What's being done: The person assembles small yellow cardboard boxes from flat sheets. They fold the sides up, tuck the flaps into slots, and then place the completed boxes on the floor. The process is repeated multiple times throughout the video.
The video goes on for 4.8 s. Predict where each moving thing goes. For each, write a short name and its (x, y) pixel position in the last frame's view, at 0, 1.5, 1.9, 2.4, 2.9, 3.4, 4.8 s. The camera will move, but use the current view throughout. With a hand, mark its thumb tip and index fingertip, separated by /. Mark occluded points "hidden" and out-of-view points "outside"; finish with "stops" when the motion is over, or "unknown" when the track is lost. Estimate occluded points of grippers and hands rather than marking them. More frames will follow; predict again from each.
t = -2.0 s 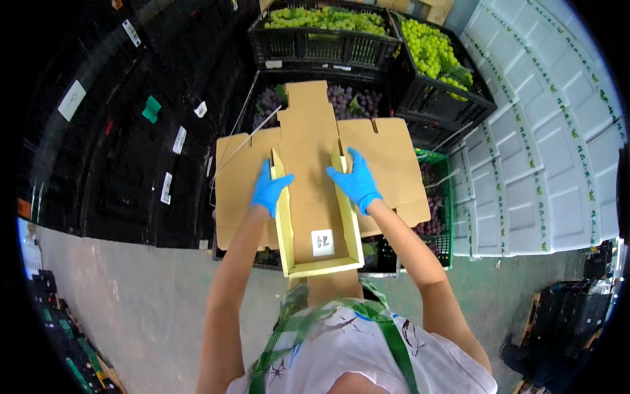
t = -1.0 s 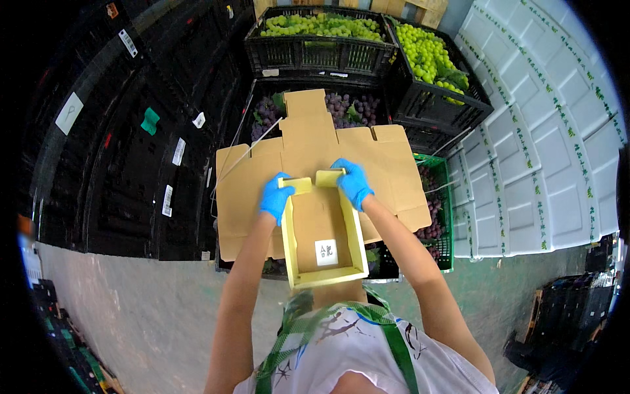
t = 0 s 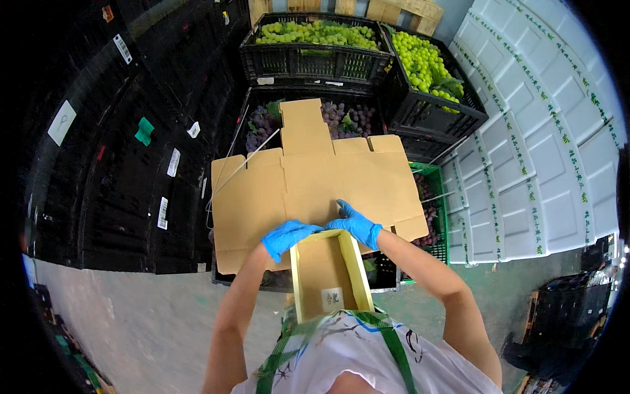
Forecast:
left hand: (309, 241)/(315, 227) (296, 227)/(312, 224) (313, 238)/(318, 220) (310, 253)/(309, 237) (324, 267)/(315, 234) (320, 267)/(319, 227) (298, 233)/(300, 225)
right hand: (328, 222)/(338, 201) (357, 224)/(346, 224) (340, 236)/(338, 218) (341, 260)/(344, 235) (341, 258)/(342, 230) (352, 286)/(364, 223) (340, 224)/(339, 222)

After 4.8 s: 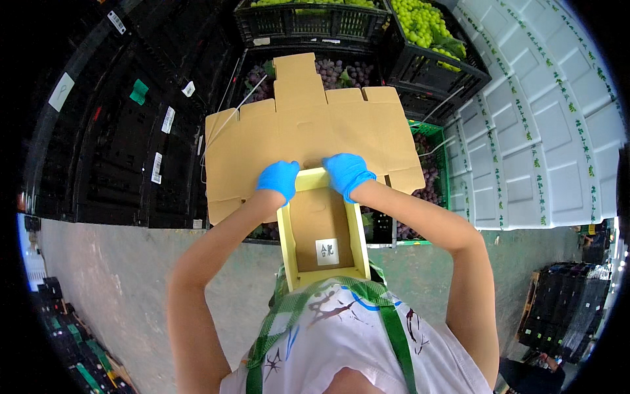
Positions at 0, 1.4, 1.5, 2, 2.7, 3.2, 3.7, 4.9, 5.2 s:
yellow cardboard box with white label: (322, 229) (320, 224) (324, 223) (329, 226) (338, 223) (315, 229) (312, 213) (319, 211) (321, 202)
left hand: (288, 181)/(290, 173) (275, 169)/(288, 160) (278, 167)/(288, 158) (301, 179)/(302, 164) (310, 178)/(302, 164) (272, 246)/(245, 223) (295, 230)/(261, 209) (262, 247)/(254, 225) (295, 224)/(285, 205)
right hand: (331, 172)/(330, 170) (356, 146)/(332, 147) (355, 153)/(337, 150) (312, 168)/(312, 164) (352, 170)/(345, 149) (374, 237)/(378, 213) (336, 275)/(317, 254) (400, 183)/(392, 166) (367, 198)/(349, 192)

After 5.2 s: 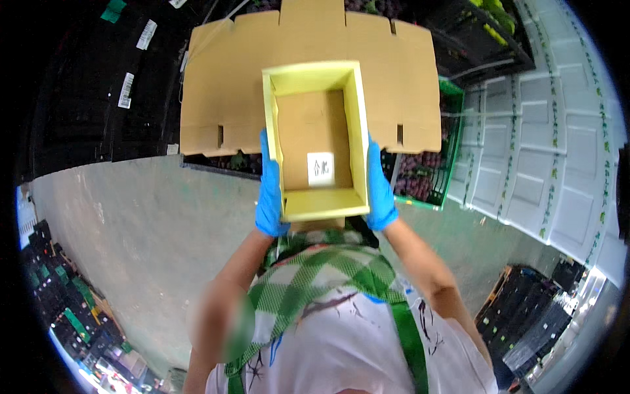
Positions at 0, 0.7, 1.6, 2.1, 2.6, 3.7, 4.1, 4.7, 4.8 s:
yellow cardboard box with white label: (316, 141) (315, 139) (320, 135) (324, 131) (316, 129) (460, 194) (460, 216) (431, 199) (433, 198)
left hand: (278, 165)/(271, 137) (289, 143)/(272, 116) (292, 72)/(285, 50) (275, 232)/(305, 186) (285, 149)/(273, 122) (392, 188)/(416, 145) (391, 195)/(411, 164) (348, 178)/(355, 151) (343, 177)/(350, 151)
right hand: (374, 147)/(352, 134) (338, 157)/(360, 120) (330, 175)/(354, 143) (316, 191)/(321, 161) (275, 145)/(276, 145) (410, 230)/(433, 210) (434, 244)/(437, 238) (418, 217)/(422, 218) (423, 217)/(425, 219)

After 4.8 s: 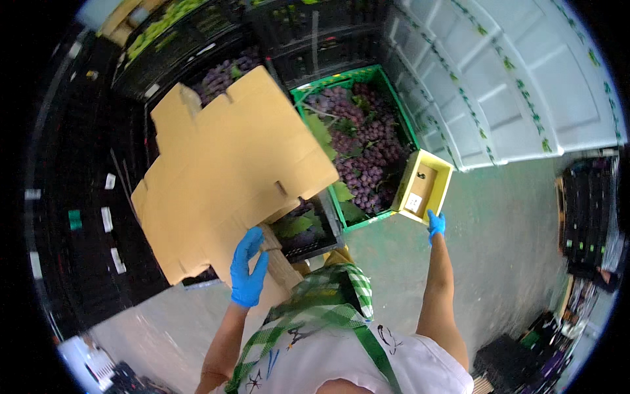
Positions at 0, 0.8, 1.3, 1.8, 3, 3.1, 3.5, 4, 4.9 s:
yellow cardboard box with white label: (423, 187) (397, 202) stops
yellow and brown foldable cardboard box: (225, 177) (226, 176) (221, 180) (225, 179) (223, 182) (220, 183) (202, 189) (202, 181) (211, 261)
left hand: (265, 256)/(255, 233) (166, 237)/(163, 242) (152, 248)/(155, 242) (183, 232)/(164, 214) (195, 197)/(165, 174) (202, 200)/(169, 164) (186, 247)/(189, 227) (175, 232)/(184, 226) (188, 313)/(174, 293)
right hand: (428, 210)/(434, 209) (307, 122)/(331, 108) (315, 112)/(325, 116) (293, 138)/(292, 116) (229, 175)/(230, 144) (226, 180)/(223, 143) (234, 196)/(202, 192) (242, 187)/(226, 191) (262, 278)/(230, 260)

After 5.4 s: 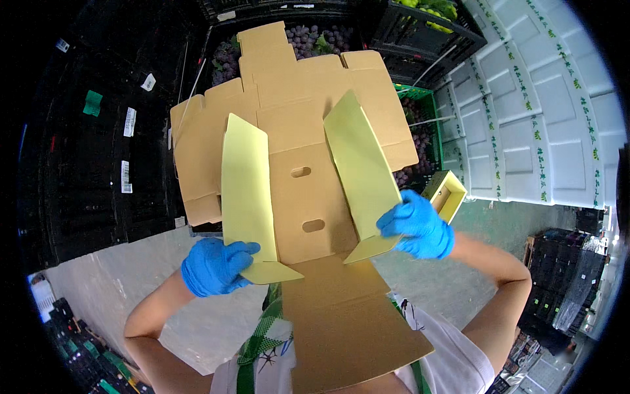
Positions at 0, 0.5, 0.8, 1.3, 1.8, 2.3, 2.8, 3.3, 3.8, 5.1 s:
yellow and brown foldable cardboard box: (308, 202) (301, 169) (300, 164) (297, 164) (298, 160) (296, 156) (296, 154) (294, 156) (292, 157) (297, 159)
left hand: (250, 277)/(247, 258) (281, 239)/(294, 234) (270, 245)/(304, 238) (284, 250)/(294, 228) (284, 220)/(274, 204) (289, 211)/(257, 179) (278, 156)/(278, 144) (280, 159)/(260, 165) (314, 213)/(318, 171) (314, 227)/(297, 215)
right hand: (387, 250)/(387, 234) (336, 231)/(320, 232) (346, 236)/(316, 236) (328, 247)/(315, 226) (322, 220)/(346, 185) (318, 214)/(301, 186) (317, 223)/(293, 185) (331, 221)/(297, 186) (326, 226)/(301, 184) (332, 219)/(338, 212)

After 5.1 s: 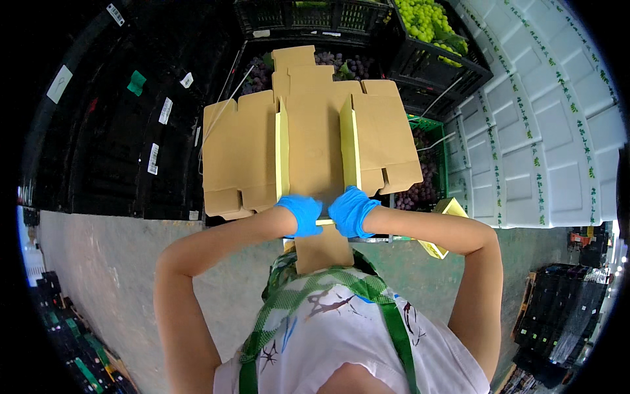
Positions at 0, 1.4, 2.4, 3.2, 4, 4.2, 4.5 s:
yellow and brown foldable cardboard box: (317, 167) (314, 161) (317, 176) (318, 225) stops
left hand: (325, 229)/(311, 219) (285, 140)/(277, 115) (279, 140)/(282, 126) (291, 178)/(285, 162) (291, 173)/(279, 158) (299, 173)/(299, 164) (289, 175)/(292, 176)
right hand: (342, 225)/(348, 220) (340, 130)/(348, 111) (337, 127)/(337, 117) (339, 169)/(339, 173) (348, 170)/(351, 160) (345, 169)/(344, 159) (367, 151)/(343, 163)

